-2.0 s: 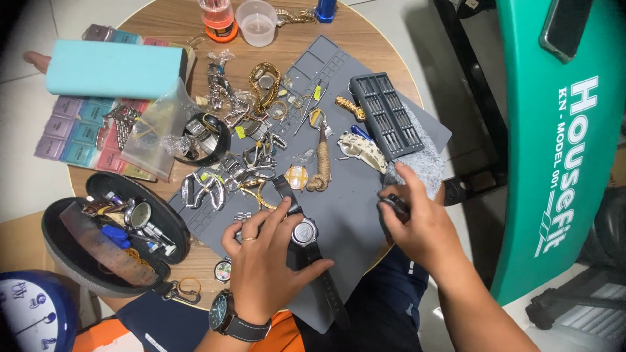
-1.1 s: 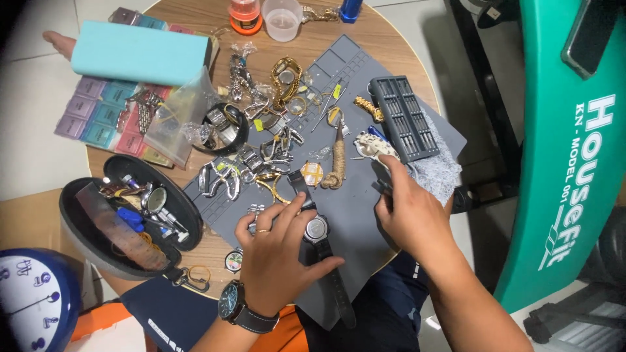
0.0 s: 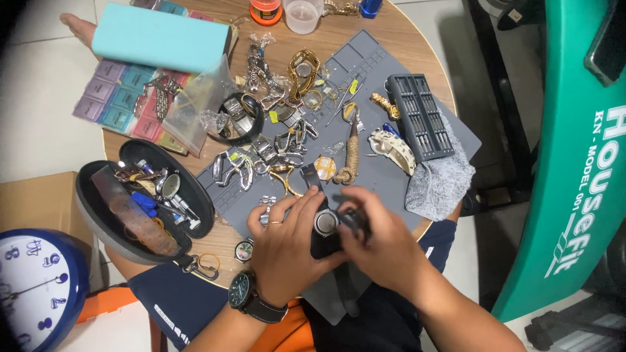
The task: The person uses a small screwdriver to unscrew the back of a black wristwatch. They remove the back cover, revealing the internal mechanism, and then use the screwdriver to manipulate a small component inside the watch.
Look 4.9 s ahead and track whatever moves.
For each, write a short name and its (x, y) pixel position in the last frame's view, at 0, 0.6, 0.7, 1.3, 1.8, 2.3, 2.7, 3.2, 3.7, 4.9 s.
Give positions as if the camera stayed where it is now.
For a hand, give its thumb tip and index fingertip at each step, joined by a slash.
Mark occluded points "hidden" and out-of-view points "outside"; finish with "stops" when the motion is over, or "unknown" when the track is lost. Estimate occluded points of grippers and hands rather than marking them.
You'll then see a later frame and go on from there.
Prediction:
dark gray precision screwdriver: (354, 220) hidden hidden hidden (427, 233) (381, 253) (379, 260) (385, 246) (389, 235) (392, 232)
round silver watch back cover: (326, 223) (324, 222) (327, 223) (365, 230) (361, 233) stops
left hand: (356, 250)/(322, 198) (342, 247)/(320, 196) (343, 247)/(320, 196) (354, 257)/(324, 200) stops
right hand: (342, 231)/(343, 194) (326, 231)/(320, 182) (328, 229)/(320, 186) (383, 237)/(364, 232) (466, 246)/(420, 221) (389, 269)/(376, 246) (389, 274)/(375, 251) (399, 257)/(383, 240) (411, 236)/(388, 230) (411, 231)/(391, 226)

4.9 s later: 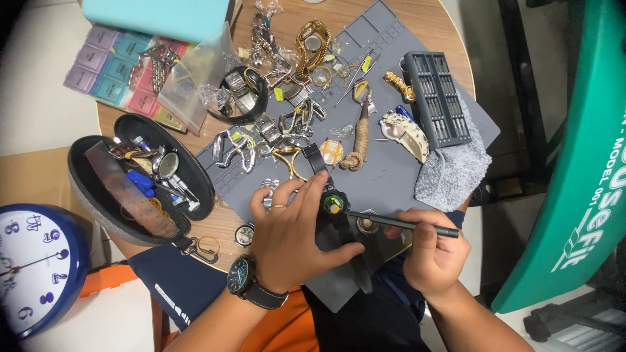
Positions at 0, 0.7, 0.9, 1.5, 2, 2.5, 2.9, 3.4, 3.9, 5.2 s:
dark gray precision screwdriver: (403, 223) (398, 224) (398, 225) (400, 221) (402, 234) (398, 235) (394, 244) (394, 229) (404, 208) (401, 148)
black wristwatch: (335, 205) (330, 206) (330, 206) (330, 205) (334, 206) (332, 207) (333, 207) (334, 207) (336, 206) (348, 224)
round digital watch module: (335, 204) (335, 204) (335, 204) (335, 204) (335, 204) (335, 204) (332, 202) (334, 195) (335, 191) (357, 156)
left hand: (364, 248)/(324, 175) (362, 246)/(322, 179) (362, 246)/(321, 177) (363, 247)/(321, 176) (361, 250)/(324, 177) (359, 247)/(325, 178) (358, 249)/(326, 178) (360, 250)/(327, 181) (359, 251)/(330, 179) (350, 191)/(349, 143)
right hand: (424, 223)/(402, 217) (422, 227)/(402, 219) (424, 230)/(402, 219) (426, 229)/(405, 215) (421, 241)/(402, 227) (414, 242)/(397, 225) (409, 262)/(398, 237) (409, 249)/(400, 225) (383, 215)/(384, 192) (369, 168)/(359, 159)

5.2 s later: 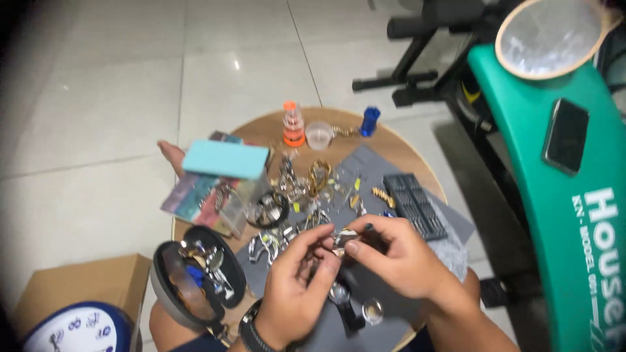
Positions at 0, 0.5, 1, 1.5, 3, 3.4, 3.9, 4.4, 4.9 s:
dark gray precision screwdriver: (369, 231) (338, 214) (342, 213) (342, 214) (342, 214) (348, 210) (348, 213) (350, 212) (342, 213)
round digital watch module: (344, 239) (309, 204) (307, 203) (305, 204) (308, 204) (313, 204) (314, 204) (316, 205) (306, 205)
left hand: (334, 261)/(332, 229) (296, 211)/(302, 195) (295, 212)/(292, 196) (295, 211)/(293, 197) (297, 213)/(297, 199) (299, 214)/(301, 200) (302, 214)/(301, 204) (306, 213)/(306, 207) (306, 211)/(303, 196)
right hand: (348, 245)/(342, 240) (311, 219)/(317, 200) (309, 214)/(319, 198) (311, 215)/(314, 203) (313, 215)/(318, 202) (315, 212)/(320, 191) (317, 212)/(319, 194) (321, 210)/(322, 193) (316, 207)/(308, 195)

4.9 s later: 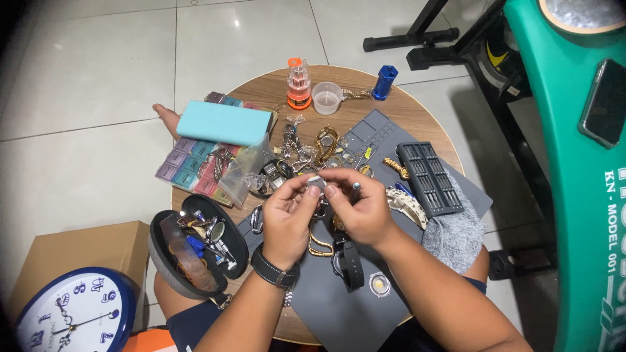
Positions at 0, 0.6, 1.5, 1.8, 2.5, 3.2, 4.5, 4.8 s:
dark gray precision screwdriver: (355, 193) (353, 199) (383, 166) (364, 169) (359, 175) (419, 204) (371, 215) (372, 218)
round digital watch module: (316, 184) (313, 189) (301, 180) (301, 178) (302, 181) (304, 182) (325, 188) (330, 189)
left hand: (316, 189)/(314, 174) (314, 192)/(316, 185) (303, 187)/(294, 164) (303, 187)/(298, 163) (304, 190)/(299, 165) (305, 189)/(302, 169) (322, 199)/(323, 174) (324, 200)/(327, 176)
right hand: (328, 185)/(320, 173) (321, 193)/(320, 180) (435, 159)/(391, 144) (374, 158)/(358, 161) (367, 160)/(351, 168) (403, 208)/(398, 209) (346, 207)/(350, 199) (349, 209)/(352, 203)

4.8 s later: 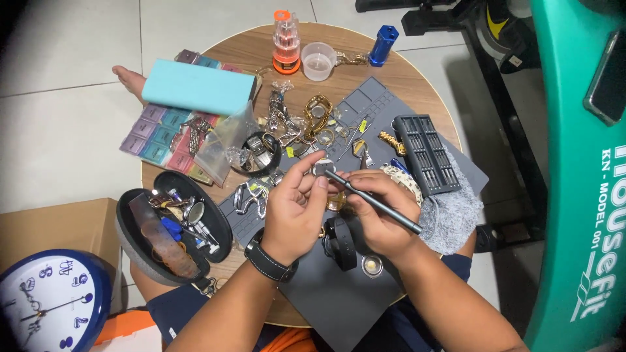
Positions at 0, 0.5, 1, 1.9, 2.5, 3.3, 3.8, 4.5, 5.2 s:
dark gray precision screwdriver: (374, 202) (370, 211) (372, 208) (369, 212) (372, 211) (369, 215) (368, 214) (367, 213) (375, 223)
left hand: (318, 180)/(321, 153) (318, 184)/(322, 157) (321, 183)/(326, 156) (324, 188)/(330, 160) (323, 187)/(329, 159) (323, 187)/(327, 160) (324, 188)/(327, 160) (321, 186)/(325, 158) (326, 190)/(322, 156)
right hand: (348, 192)/(351, 185) (342, 199)/(346, 194) (347, 197)/(351, 189) (346, 201)/(349, 196) (349, 199)/(352, 192) (344, 202)/(347, 195) (343, 204)/(347, 194) (344, 200)/(348, 192) (350, 208)/(352, 199)

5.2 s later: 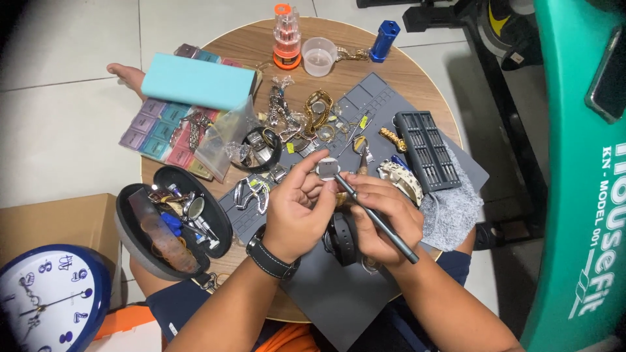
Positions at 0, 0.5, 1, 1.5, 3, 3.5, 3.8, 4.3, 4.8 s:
left hand: (328, 186)/(324, 151) (329, 184)/(328, 153) (329, 185)/(330, 155) (330, 186)/(330, 154) (332, 191)/(335, 161) (332, 189)/(335, 159) (331, 189)/(335, 161) (335, 188)/(338, 158) (331, 183)/(332, 151)

